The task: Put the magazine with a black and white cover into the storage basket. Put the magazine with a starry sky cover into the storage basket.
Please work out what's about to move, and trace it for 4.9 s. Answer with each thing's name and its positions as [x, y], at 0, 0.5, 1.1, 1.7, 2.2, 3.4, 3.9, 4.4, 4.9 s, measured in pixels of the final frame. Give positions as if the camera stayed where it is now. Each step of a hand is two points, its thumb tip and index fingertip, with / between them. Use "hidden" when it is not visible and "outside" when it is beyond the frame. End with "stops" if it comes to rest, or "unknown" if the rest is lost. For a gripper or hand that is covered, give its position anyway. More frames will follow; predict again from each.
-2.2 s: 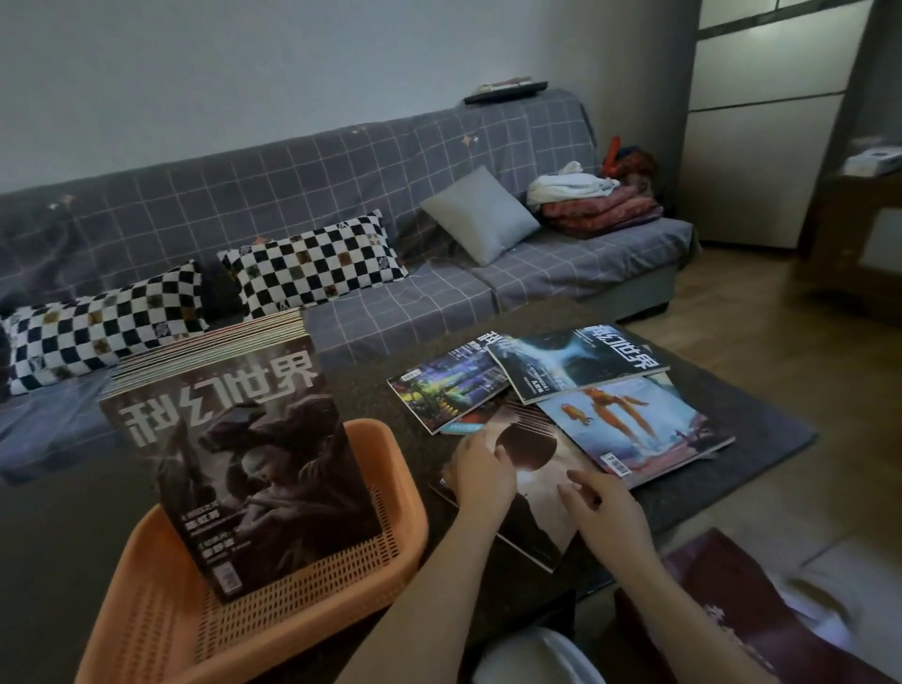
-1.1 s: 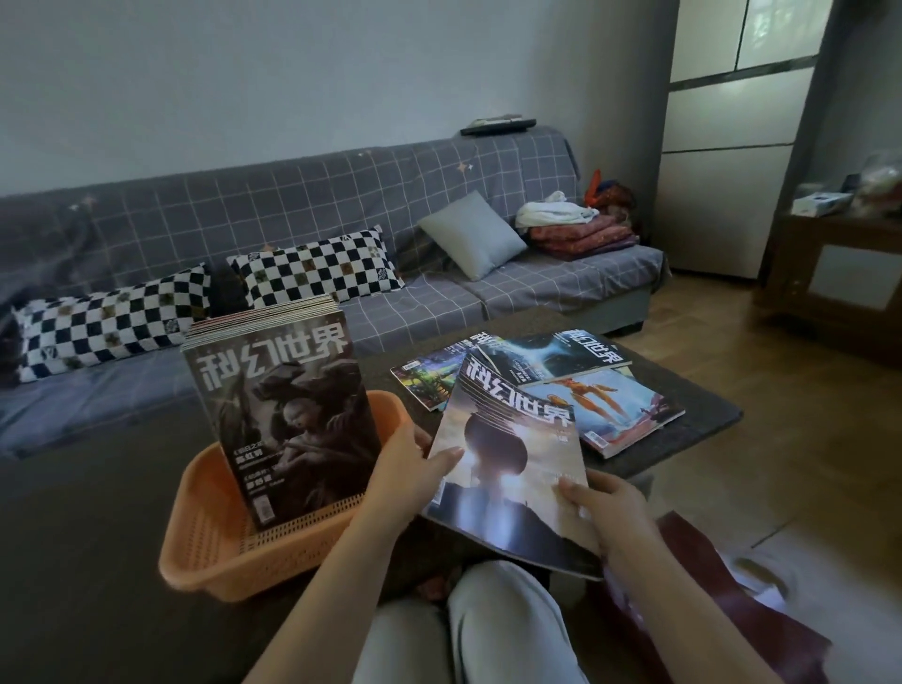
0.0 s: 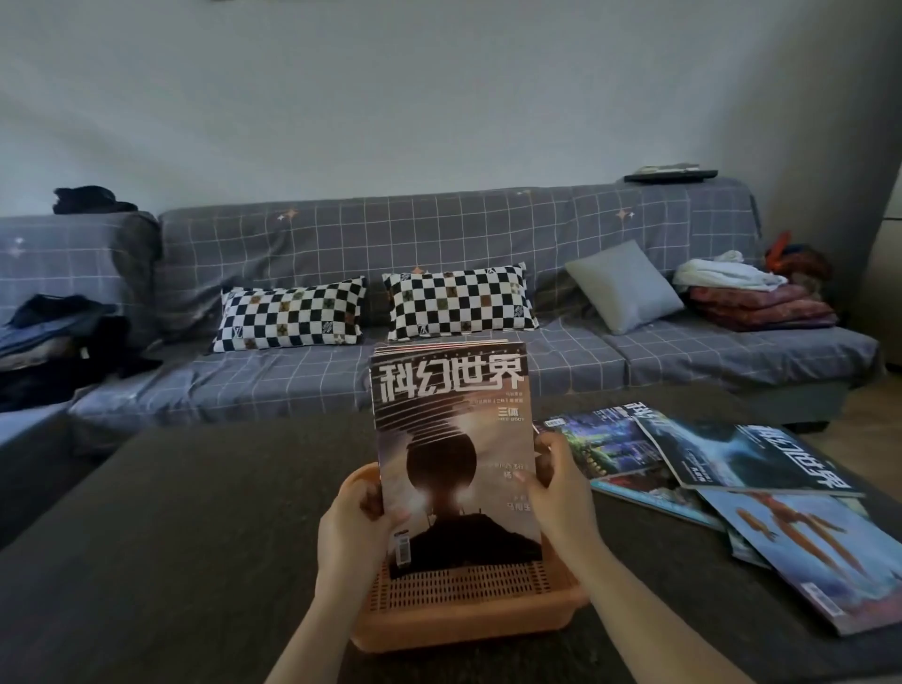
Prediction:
magazine with black and white sphere cover: [457, 458] [457, 473] [457, 473] [456, 475] [438, 471] [438, 471] [438, 471] [438, 471] hidden
magazine with starry sky cover: [747, 456] [747, 456] [747, 456] [747, 456] [747, 456] [750, 463] [718, 473] [658, 435] [481, 451]
left hand: [407, 509]/[397, 495] [392, 512]/[390, 509] [387, 502]/[399, 506] [426, 506]/[408, 497] [591, 498]/[592, 491] [717, 448]/[670, 419] [674, 461]/[651, 447] [586, 463]/[567, 442] [399, 477]/[396, 462]
right hand: [515, 472]/[525, 443] [514, 484]/[526, 457] [511, 483]/[522, 449] [522, 505]/[536, 460] [631, 511]/[636, 483] [752, 480]/[774, 494] [753, 503]/[777, 515] [692, 487]/[678, 488] [536, 466]/[539, 447]

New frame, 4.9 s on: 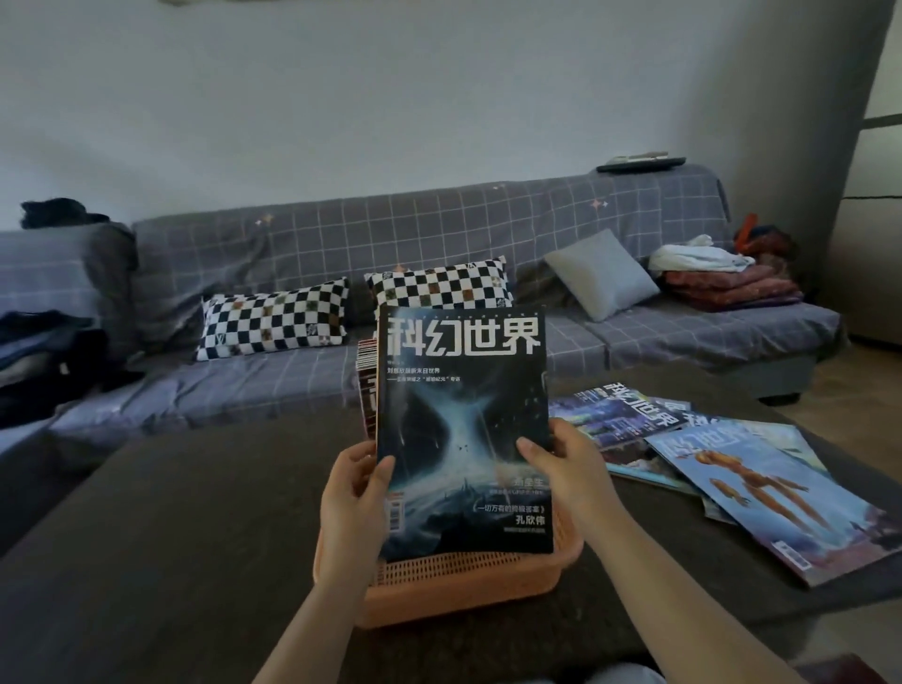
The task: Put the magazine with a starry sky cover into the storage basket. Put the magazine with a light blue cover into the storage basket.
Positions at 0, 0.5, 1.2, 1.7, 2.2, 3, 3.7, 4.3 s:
magazine with starry sky cover: [464, 430] [447, 459] [444, 459] [442, 458] [435, 452] stops
light blue magazine with orange robot: [775, 496] [775, 496] [775, 496] [775, 496] [775, 496] [772, 487] [764, 502] [675, 456]
left hand: [387, 458]/[383, 444] [388, 491]/[379, 487] [377, 486]/[376, 474] [376, 477]/[365, 480] [550, 457]/[555, 460] [706, 498]/[689, 495] [755, 545]/[733, 532] [600, 503]/[605, 477]
right hand: [515, 440]/[518, 423] [492, 463]/[500, 441] [495, 459]/[501, 434] [502, 467]/[513, 433] [608, 472]/[618, 453] [789, 537]/[810, 515] [776, 558]/[772, 540] [697, 522]/[708, 505]

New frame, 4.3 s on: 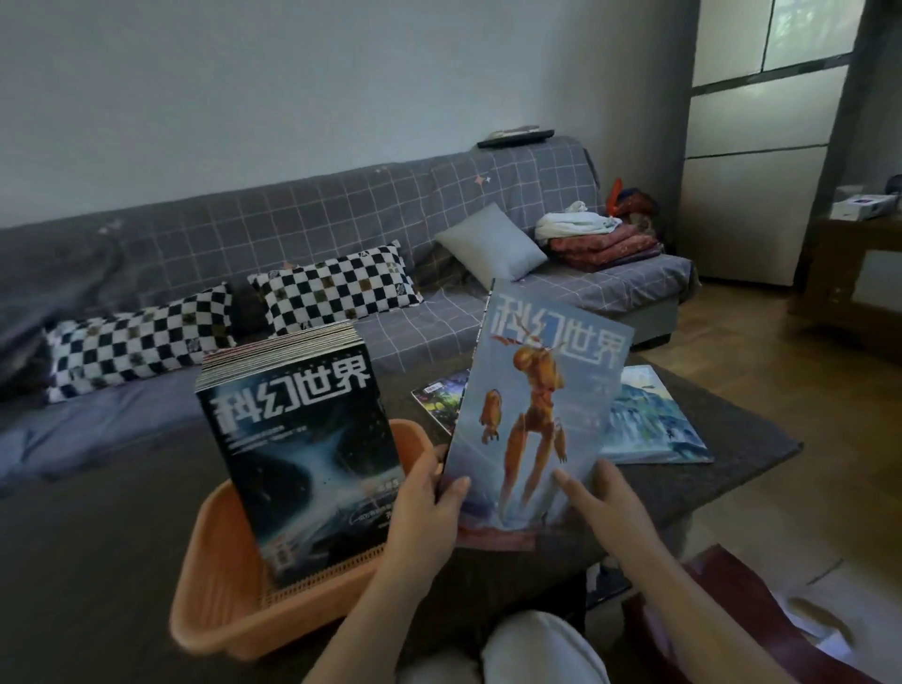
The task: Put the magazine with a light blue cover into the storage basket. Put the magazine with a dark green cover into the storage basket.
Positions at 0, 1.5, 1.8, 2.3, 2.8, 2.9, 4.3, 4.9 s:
light blue magazine with orange robot: [533, 416] [324, 463] [323, 463] [314, 465] stops
magazine with dark green and purple forest cover: [443, 399] [443, 399] [443, 399] [443, 399] [443, 399] [443, 399] [499, 379] [469, 335]
left hand: [466, 476]/[468, 450] [269, 526]/[263, 540] [263, 524]/[261, 537] [255, 512]/[235, 519] [395, 449]/[398, 447] [432, 430]/[434, 430] [480, 336]/[466, 340] [409, 303]/[396, 318]
right hand: [555, 473]/[567, 454] [379, 463]/[385, 420] [379, 460]/[388, 419] [379, 460]/[400, 422] [457, 446]/[463, 422] [490, 432]/[492, 411] [515, 394]/[540, 382] [520, 344]/[513, 340]

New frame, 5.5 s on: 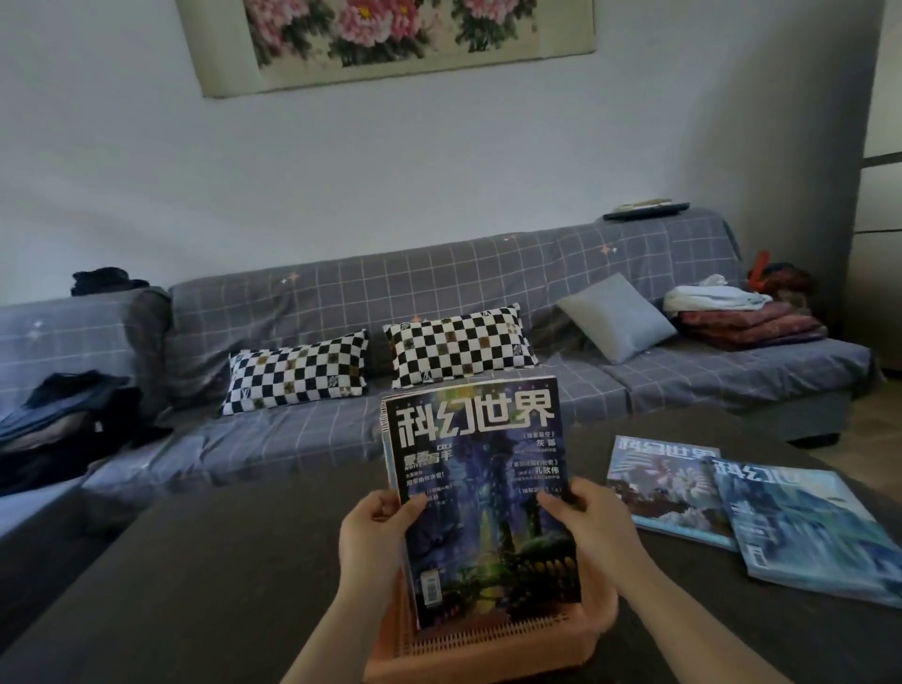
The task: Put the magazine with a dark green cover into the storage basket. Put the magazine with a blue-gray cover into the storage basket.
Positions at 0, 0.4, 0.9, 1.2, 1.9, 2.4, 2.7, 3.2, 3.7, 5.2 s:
magazine with dark green and purple forest cover: [483, 505] [482, 530] [475, 525] [474, 526] [473, 525] [465, 514] [465, 514] [465, 514] [465, 514] hidden
magazine with blue-gray mountain cover: [803, 526] [803, 526] [803, 526] [803, 526] [803, 526] [803, 526] [803, 526] [801, 526] [777, 543] [471, 504]
left hand: [421, 497]/[416, 506] [423, 527]/[414, 531] [410, 524]/[390, 526] [404, 530]/[393, 510] [424, 534]/[411, 541] [574, 515]/[573, 512] [678, 515]/[680, 505] [759, 545]/[728, 534] [734, 576]/[722, 563] [410, 534]/[402, 520]
right hand: [537, 491]/[539, 495] [526, 516]/[534, 491] [521, 517]/[538, 492] [520, 523]/[531, 478] [534, 524]/[540, 483] [630, 523]/[632, 498] [737, 534]/[742, 515] [837, 557]/[873, 550] [834, 593]/[887, 585] [527, 537]/[534, 482]

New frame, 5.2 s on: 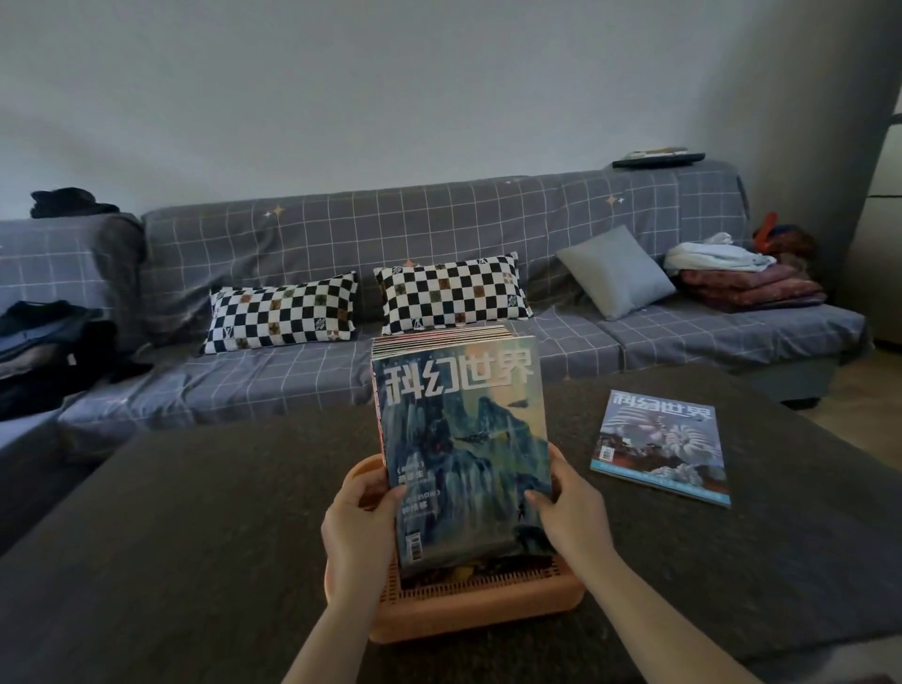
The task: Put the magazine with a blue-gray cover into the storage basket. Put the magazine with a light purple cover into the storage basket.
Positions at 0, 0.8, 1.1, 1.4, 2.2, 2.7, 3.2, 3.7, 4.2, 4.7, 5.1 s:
magazine with blue-gray mountain cover: [465, 454] [466, 477] [466, 478] [466, 474] [448, 449] [448, 449] [448, 449] [448, 449] hidden hidden hidden
magazine with light purple cover: [660, 444] [660, 444] [660, 444] [660, 444] [660, 444] [672, 436] [695, 444] [642, 418] [484, 442] [470, 478] [471, 480]
left hand: [401, 482]/[392, 469] [394, 492]/[381, 480] [392, 493]/[380, 484] [393, 489]/[368, 477] [637, 443]/[631, 428] [634, 444]/[600, 440] [667, 446]/[658, 440] [579, 451]/[579, 450] [427, 505]/[421, 487] [417, 522]/[393, 517] [421, 489]/[379, 453]
right hand: [523, 490]/[534, 435] [518, 492]/[535, 443] [511, 493]/[528, 444] [515, 491]/[534, 442] [691, 466]/[702, 448] [707, 473]/[726, 459] [750, 499]/[769, 502] [714, 493]/[704, 479] [554, 499]/[554, 481] [527, 510]/[536, 468] [508, 486]/[533, 437]

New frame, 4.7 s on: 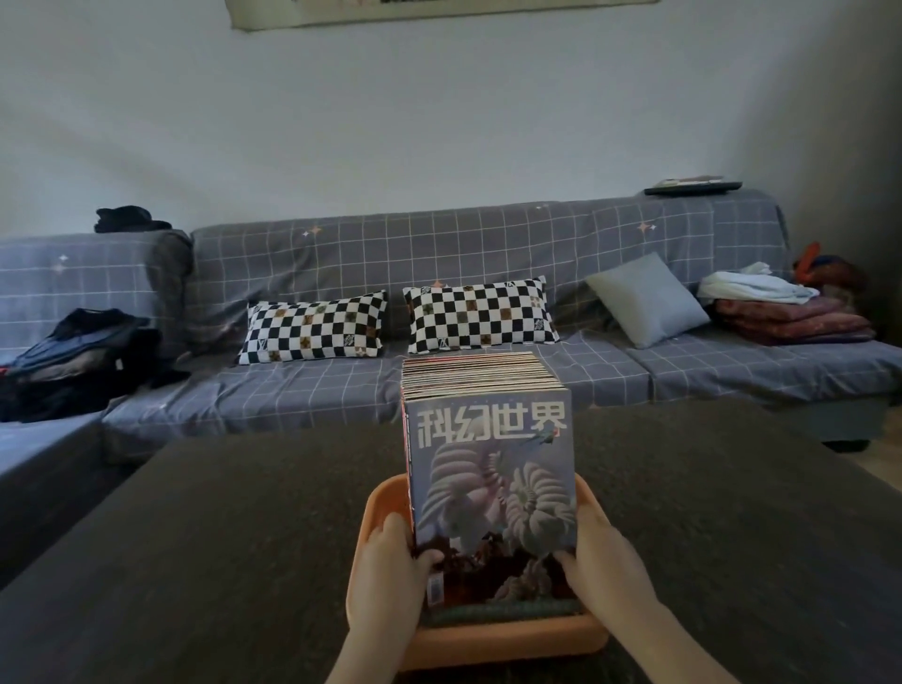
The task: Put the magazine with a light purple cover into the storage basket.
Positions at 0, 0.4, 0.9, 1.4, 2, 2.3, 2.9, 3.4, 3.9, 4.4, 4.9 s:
magazine with light purple cover: [493, 505] [494, 507] [489, 508] [490, 502] [488, 500] [501, 494] [609, 448] [699, 400] [729, 374] [739, 364] [741, 365]
orange plastic storage basket: [486, 592] [486, 592] [486, 592] [486, 592] [494, 586] [512, 575] [631, 507] [716, 454] [741, 422] [746, 412] [745, 412]
left hand: [438, 546]/[416, 539] [444, 513]/[404, 474] [442, 497]/[425, 472] [419, 521]/[366, 482] [385, 604]/[383, 582] [402, 590]/[401, 575] [541, 512]/[535, 509] [653, 449]/[645, 450] [693, 417]/[680, 422] [701, 405]/[690, 412] [700, 405]/[686, 407]
right hand: [550, 542]/[561, 499] [532, 516]/[559, 466] [521, 491]/[533, 465] [552, 525]/[578, 475] [580, 583]/[596, 566] [603, 569]/[618, 558] [704, 513]/[720, 512] [800, 454]/[800, 463] [834, 415]/[824, 435] [836, 400]/[819, 426] [835, 403]/[823, 432]

